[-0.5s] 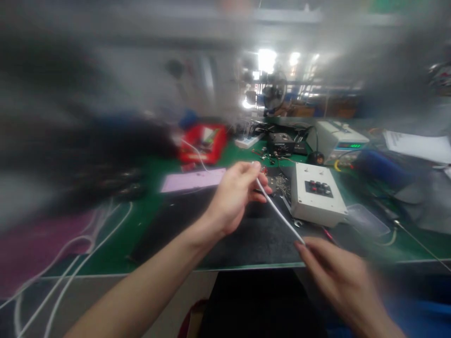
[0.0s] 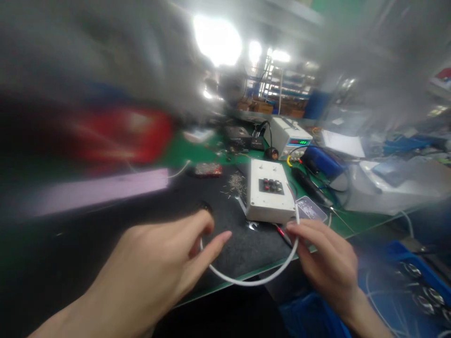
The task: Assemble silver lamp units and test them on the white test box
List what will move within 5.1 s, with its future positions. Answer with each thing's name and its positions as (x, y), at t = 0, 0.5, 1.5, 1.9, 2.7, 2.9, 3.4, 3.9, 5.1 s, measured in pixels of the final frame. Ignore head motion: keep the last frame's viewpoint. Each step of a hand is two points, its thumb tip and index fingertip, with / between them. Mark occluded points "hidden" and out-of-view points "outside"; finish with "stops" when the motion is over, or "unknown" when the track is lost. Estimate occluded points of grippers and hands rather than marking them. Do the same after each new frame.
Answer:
black housing with white cable: (204, 212) (197, 219) (198, 208) (199, 212) stops
left hand: (224, 242)/(208, 241) (271, 210)/(285, 205) (275, 180)/(280, 179) (274, 191)/(278, 183) (270, 193)/(276, 188) (270, 193)/(276, 182) (269, 191)/(274, 187) (269, 193)/(272, 185) (268, 194)/(267, 187)
right hand: (298, 236)/(289, 229) (296, 252)/(289, 243) (286, 187)/(287, 181) (285, 176)/(287, 176) (280, 179)/(282, 178) (279, 179)/(281, 177) (279, 178)/(281, 178) (276, 181)/(276, 179) (270, 180)/(270, 180)

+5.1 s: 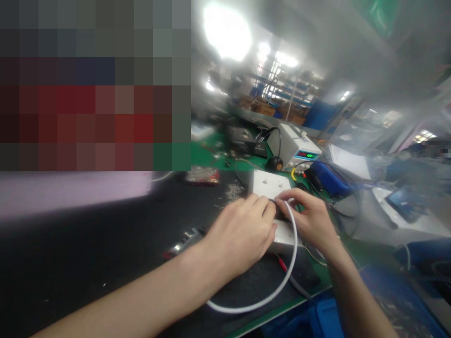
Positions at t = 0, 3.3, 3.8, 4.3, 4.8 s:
black housing with white cable: (185, 244) hidden (164, 284) (143, 296) (149, 295)
silver threaded metal body: hidden hidden hidden (235, 323) (231, 291)
right hand: (279, 203)/(278, 202) outside unknown

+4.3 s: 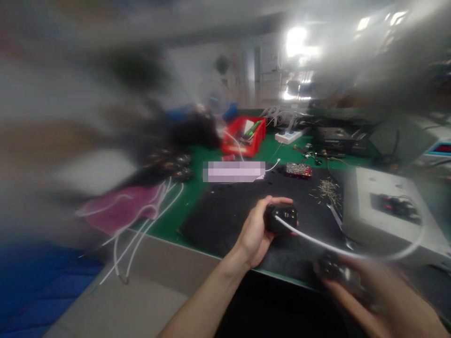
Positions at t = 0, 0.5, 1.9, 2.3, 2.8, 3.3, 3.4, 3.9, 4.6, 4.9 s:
black housing with white cable: (281, 218) (284, 219) (302, 241) (305, 240) (304, 240) (300, 235) (302, 234) (312, 239) (314, 243) (312, 243)
silver threaded metal body: (337, 272) (332, 250) (328, 272) (338, 271) (336, 272) (332, 255) (334, 253) (339, 254) (342, 259) (341, 259)
left hand: (270, 196)/(290, 202) (273, 202)/(291, 203) (294, 224)/(313, 230) (294, 216)/(318, 228) (291, 217)/(315, 227) (288, 215)/(307, 221) (291, 214)/(306, 215) (295, 214)/(319, 223) (296, 221)/(321, 227) (294, 220)/(319, 227)
right hand: (336, 289)/(337, 261) (317, 258)/(323, 236) (320, 285)/(315, 247) (318, 286)/(325, 248) (319, 289)/(324, 249) (314, 272)/(322, 235) (317, 270)/(321, 235) (341, 241)/(332, 245) (348, 246)/(331, 251) (351, 244)/(329, 252)

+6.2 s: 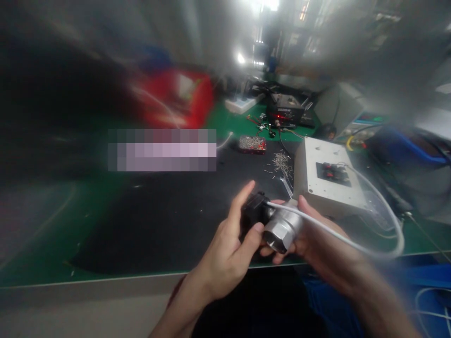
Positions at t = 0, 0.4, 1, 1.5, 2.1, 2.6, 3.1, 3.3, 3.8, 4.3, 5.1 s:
black housing with white cable: (256, 211) (253, 216) (265, 218) (264, 216) (263, 219) (262, 219) (264, 221) (264, 220) (263, 221) (263, 221) (259, 220)
silver threaded metal body: (283, 227) (278, 220) (264, 195) (260, 195) (261, 193) (264, 193) (265, 193) (266, 194) (267, 194) (267, 195) (272, 197)
small metal screws: hidden hidden hidden hidden (366, 215) (293, 231) (292, 231) (290, 232) (289, 227) (285, 229) (270, 216)
left hand: (261, 222)/(251, 185) (267, 221)/(264, 205) (265, 206)/(270, 207) (270, 208)/(269, 201) (265, 207)/(269, 206) (262, 206)/(267, 207) (262, 206)/(267, 205) (261, 206)/(267, 206) (262, 207)/(266, 206) (261, 208)/(264, 205) (263, 207)/(264, 203)
right hand: (294, 199)/(269, 213) (301, 198)/(265, 214) (391, 213)/(385, 211) (379, 218)/(376, 219) (372, 219)/(366, 219) (299, 241)/(299, 231) (298, 236)/(298, 229) (296, 235)/(294, 233) (298, 231)/(299, 228) (291, 233)/(290, 232) (278, 224)/(271, 215)

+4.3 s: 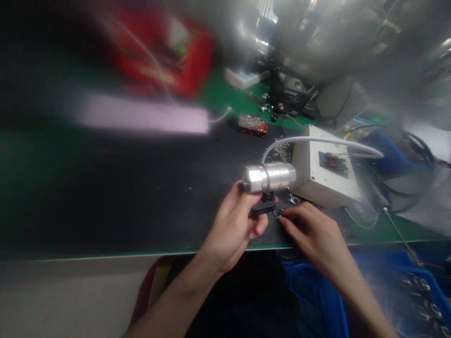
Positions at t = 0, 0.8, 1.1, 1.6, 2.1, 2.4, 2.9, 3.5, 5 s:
black housing with white cable: (261, 205) (258, 203) (258, 203) (261, 206) (260, 204) (260, 203) (258, 209) (262, 214) (278, 240)
silver threaded metal body: (269, 177) (274, 180) (273, 180) (270, 179) (273, 181) (276, 183) (287, 205) (293, 232) (311, 275)
small metal screws: (278, 215) (271, 200) (271, 199) (283, 211) (278, 203) (278, 205) hidden hidden hidden
left hand: (262, 190)/(264, 188) (264, 190)/(264, 186) (265, 190)/(265, 185) (263, 189)/(265, 185) (265, 192)/(265, 186) (266, 192)/(264, 184) (290, 226)/(271, 189) (293, 257)/(274, 192) (297, 278)/(295, 222)
right hand: (284, 220)/(282, 218) (278, 208)/(274, 198) (288, 219)/(276, 206) (293, 216)/(291, 215) (285, 208)/(283, 203) (283, 209)/(278, 203) (292, 224)/(295, 185) (293, 259)/(298, 207) (306, 240)/(309, 243)

